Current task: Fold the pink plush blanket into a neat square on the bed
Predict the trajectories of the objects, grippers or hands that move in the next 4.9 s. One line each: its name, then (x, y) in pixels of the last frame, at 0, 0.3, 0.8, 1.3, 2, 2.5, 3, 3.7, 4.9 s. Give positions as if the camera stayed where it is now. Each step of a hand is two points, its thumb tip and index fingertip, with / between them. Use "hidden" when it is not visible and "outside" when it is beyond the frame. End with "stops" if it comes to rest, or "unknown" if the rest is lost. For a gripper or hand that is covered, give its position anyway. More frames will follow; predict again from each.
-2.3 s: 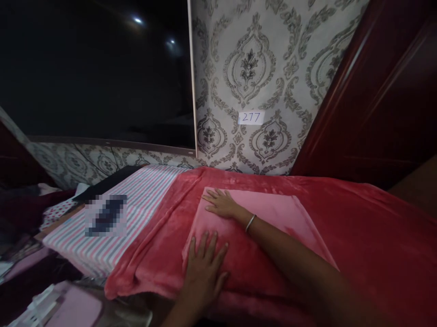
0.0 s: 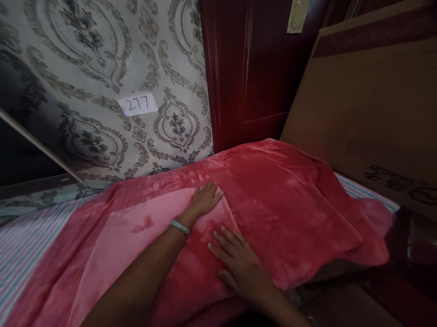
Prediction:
left hand: (222, 192)/(218, 184) (221, 192)/(216, 180) (181, 209)/(184, 195) (183, 210)/(185, 197) (139, 228)/(144, 212) (142, 224)/(146, 209) (141, 223)/(144, 207) (215, 203)/(218, 189) (199, 204)/(201, 189)
right hand: (216, 273)/(206, 245) (220, 266)/(207, 244) (163, 315)/(151, 279) (177, 304)/(154, 278) outside outside outside (213, 278)/(202, 248) (192, 317)/(177, 276)

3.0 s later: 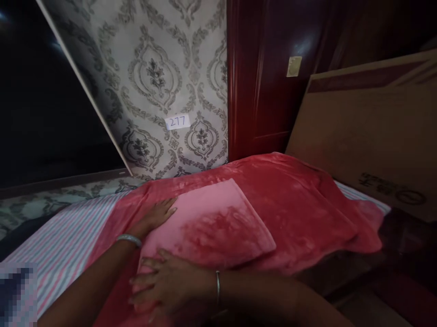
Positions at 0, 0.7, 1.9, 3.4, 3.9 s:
left hand: (176, 209)/(176, 199) (235, 196)/(236, 187) (223, 196)/(222, 186) (194, 210)/(196, 199) (185, 212)/(186, 199)
right hand: (144, 320)/(130, 302) (238, 245)/(228, 225) (226, 265)/(213, 238) (191, 293)/(177, 262) (187, 298)/(171, 270)

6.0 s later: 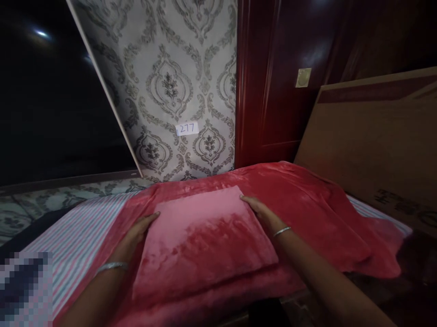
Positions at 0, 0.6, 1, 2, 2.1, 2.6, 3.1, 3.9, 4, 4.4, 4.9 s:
folded pink plush blanket: (203, 233) (198, 192) (196, 183) (200, 223) stops
left hand: (164, 214)/(164, 215) (153, 178)/(149, 171) (151, 191)/(149, 185) (174, 255)/(177, 231) (182, 260)/(186, 235) (183, 264)/(188, 240) (204, 273)/(208, 244) (203, 276)/(208, 248) (201, 272)/(204, 243) (205, 284)/(206, 248) (203, 283)/(206, 250)
right hand: (240, 198)/(237, 202) (237, 169)/(236, 160) (242, 179)/(242, 175) (248, 238)/(240, 219) (243, 248)/(234, 229) (245, 248)/(234, 232) (186, 217)/(183, 204) (187, 214)/(185, 204) (183, 208)/(182, 199) (178, 211)/(178, 201) (179, 210)/(179, 200)

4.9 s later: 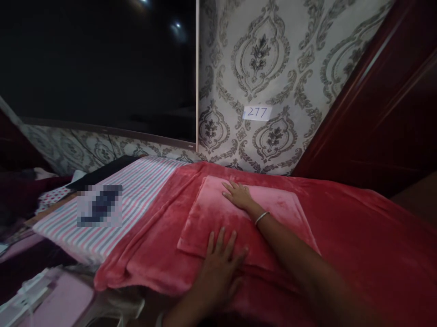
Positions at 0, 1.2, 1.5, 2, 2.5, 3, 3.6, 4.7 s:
left hand: (235, 277)/(248, 250) (212, 250)/(221, 229) (214, 248)/(219, 227) (297, 295)/(310, 264) (287, 296)/(305, 269) (298, 296)/(312, 270) (312, 317)/(325, 284) (239, 249)/(241, 229)
right hand: (222, 193)/(223, 183) (206, 184)/(207, 173) (256, 191)/(255, 180) (268, 197)/(265, 188) (270, 193)/(267, 187) (271, 198)/(268, 187) (265, 204)/(261, 192) (270, 253)/(265, 230)

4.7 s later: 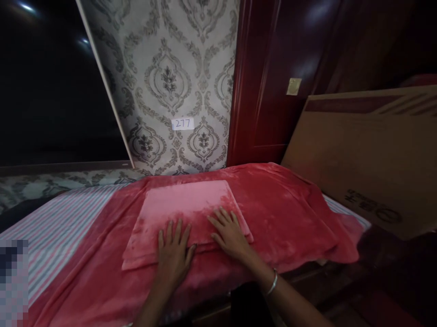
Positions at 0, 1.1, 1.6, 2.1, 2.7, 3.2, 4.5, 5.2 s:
left hand: (189, 243)/(189, 226) (187, 243)/(190, 230) (139, 237)/(135, 230) (142, 230)/(138, 221) (143, 237)/(140, 229) (144, 240)/(138, 226) (186, 252)/(185, 232) (199, 228)/(206, 212)
right hand: (213, 233)/(207, 217) (239, 228)/(243, 214) (239, 219)/(241, 207) (238, 213)/(238, 203) (244, 217)/(242, 208) (241, 219)/(239, 210) (208, 237)/(203, 222) (186, 267)/(177, 242)

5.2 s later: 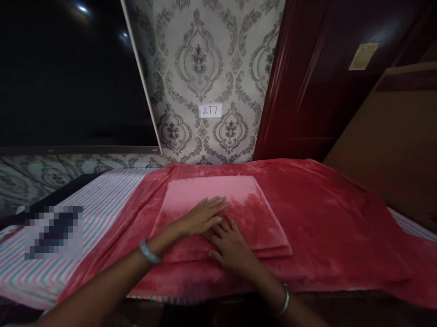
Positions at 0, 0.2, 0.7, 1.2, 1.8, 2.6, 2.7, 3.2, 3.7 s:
left hand: (222, 220)/(230, 204) (227, 210)/(234, 198) (227, 189)/(228, 180) (249, 198)/(255, 192) (250, 182)/(252, 178) (220, 193)/(224, 184) (218, 194)/(221, 185) (215, 188)/(217, 181) (202, 191)/(205, 183)
right hand: (206, 255)/(198, 229) (206, 256)/(199, 230) (205, 256)/(199, 229) (238, 228)/(234, 212) (238, 235)/(233, 213) (200, 236)/(193, 217) (197, 241)/(190, 220) (199, 241)/(192, 222) (193, 240)/(186, 223)

